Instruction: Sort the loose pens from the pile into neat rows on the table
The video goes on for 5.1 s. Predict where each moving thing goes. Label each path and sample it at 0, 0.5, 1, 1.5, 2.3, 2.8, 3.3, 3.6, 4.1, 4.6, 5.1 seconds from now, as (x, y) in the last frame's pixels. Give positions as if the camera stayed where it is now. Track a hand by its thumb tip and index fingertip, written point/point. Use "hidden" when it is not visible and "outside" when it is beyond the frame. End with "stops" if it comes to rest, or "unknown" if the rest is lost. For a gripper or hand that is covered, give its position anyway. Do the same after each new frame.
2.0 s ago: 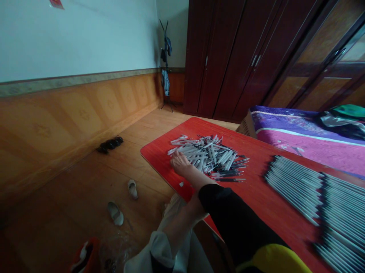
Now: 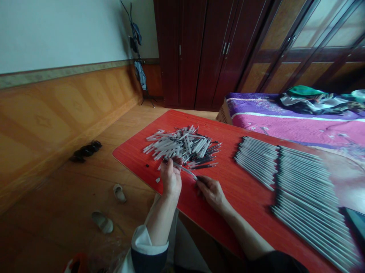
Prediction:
translucent grey pen: (186, 171) (185, 171) (184, 169) (187, 168) (192, 172) (194, 174) (231, 174) (249, 176) (255, 180) stops
left hand: (173, 157)/(173, 157) (173, 158)/(173, 158) (174, 158)/(174, 157) (176, 160)/(174, 158) (179, 163)/(179, 162) (181, 165)/(181, 164) (194, 177)/(190, 168) (179, 176)/(177, 168) stops
right hand: (196, 181)/(194, 184) (197, 181)/(195, 184) (198, 181)/(195, 179) (211, 173)/(211, 173) (204, 177)/(202, 177) (204, 177)/(201, 178) (239, 182)/(238, 185) (260, 182)/(261, 186) (232, 175)/(232, 176) (200, 151)/(205, 148) (201, 153)/(206, 149)

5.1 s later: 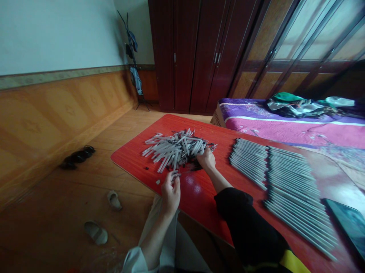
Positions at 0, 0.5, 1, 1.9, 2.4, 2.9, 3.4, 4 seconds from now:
translucent grey pen: (204, 149) (209, 156) (193, 177) (181, 173) (182, 173) (183, 173) (186, 173) (187, 174)
left hand: (179, 178)/(178, 171) (179, 177)/(179, 171) (193, 183)/(197, 176) (183, 173)/(185, 173) (186, 173)/(186, 173) (187, 174)/(188, 177) (190, 176)/(191, 178) (190, 177)/(191, 178)
right hand: (199, 155)/(203, 151) (208, 157)/(208, 157) (199, 180)/(198, 184) (200, 170)/(199, 172) (198, 169)/(197, 171) (199, 154)/(198, 155) (198, 149)/(199, 149) (199, 149)/(200, 148)

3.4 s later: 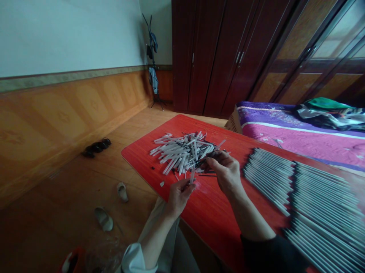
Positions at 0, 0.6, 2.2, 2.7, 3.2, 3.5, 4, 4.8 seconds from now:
translucent grey pen: (192, 180) (192, 181) hidden hidden (193, 192) (195, 193) (195, 192) (197, 189)
small black pen end cap: (153, 168) (153, 168) hidden (182, 148) (203, 171) (204, 173) (204, 172) hidden
right hand: (207, 157)/(208, 157) (208, 157)/(208, 156) (135, 172)/(137, 166) (179, 152)/(176, 151) (207, 170)/(204, 170) (207, 171)/(204, 171) stops

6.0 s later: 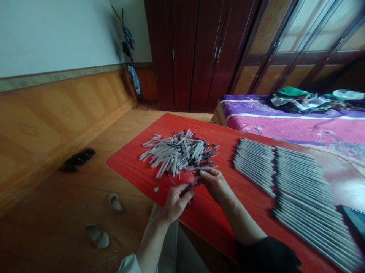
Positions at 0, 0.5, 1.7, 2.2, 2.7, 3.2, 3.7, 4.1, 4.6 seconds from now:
translucent grey pen: (192, 186) (192, 193) (193, 197) (196, 197) (194, 196) (196, 196) (195, 195) stops
left hand: (193, 191)/(197, 190) (196, 198)/(199, 194) (197, 201)/(201, 201) (198, 201)/(201, 203) (198, 201)/(201, 201) (197, 200)/(201, 201) (196, 199)/(200, 202) stops
right hand: (200, 172)/(199, 171) (205, 184)/(203, 182) (208, 188)/(206, 185) (209, 188)/(208, 189) (209, 187)/(207, 184) (206, 185)/(206, 188) (206, 183)/(206, 184) (205, 181)/(206, 184) (203, 178)/(204, 183)

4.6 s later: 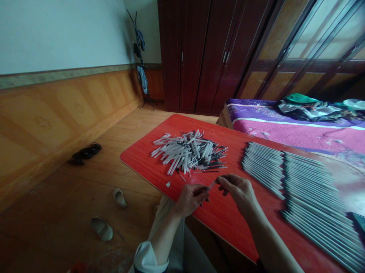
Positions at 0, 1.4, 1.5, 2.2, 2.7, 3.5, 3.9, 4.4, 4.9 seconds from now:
translucent grey pen: (207, 189) (204, 189) (206, 188) (194, 181) (190, 180) stops
left hand: (209, 194)/(211, 197) (208, 192)/(209, 196) (208, 192)/(208, 195) (197, 180)/(195, 180) (188, 176)/(187, 175) stops
right hand: (217, 176)/(217, 181) (182, 161)/(181, 163) (188, 157)/(188, 159) (220, 194)/(217, 189) (205, 197)/(202, 202) (206, 197)/(202, 195) (207, 195)/(205, 197) (212, 190)/(213, 193) (211, 189)/(211, 189)

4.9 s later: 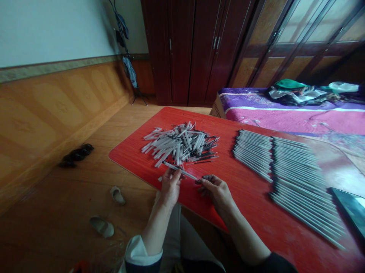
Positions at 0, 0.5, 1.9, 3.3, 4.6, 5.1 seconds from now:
translucent grey pen: (181, 171) (181, 171) (183, 170) (306, 227) (312, 235) (312, 235)
left hand: (180, 170)/(179, 168) (180, 170)/(179, 168) (182, 170)/(182, 168) (198, 183)/(200, 180) (197, 179)/(201, 179) (200, 182)/(202, 172)
right hand: (202, 179)/(203, 179) (199, 178)/(200, 178) (194, 179)/(190, 184) (313, 236)/(312, 230) (201, 154)/(202, 152) (208, 185)/(203, 185)

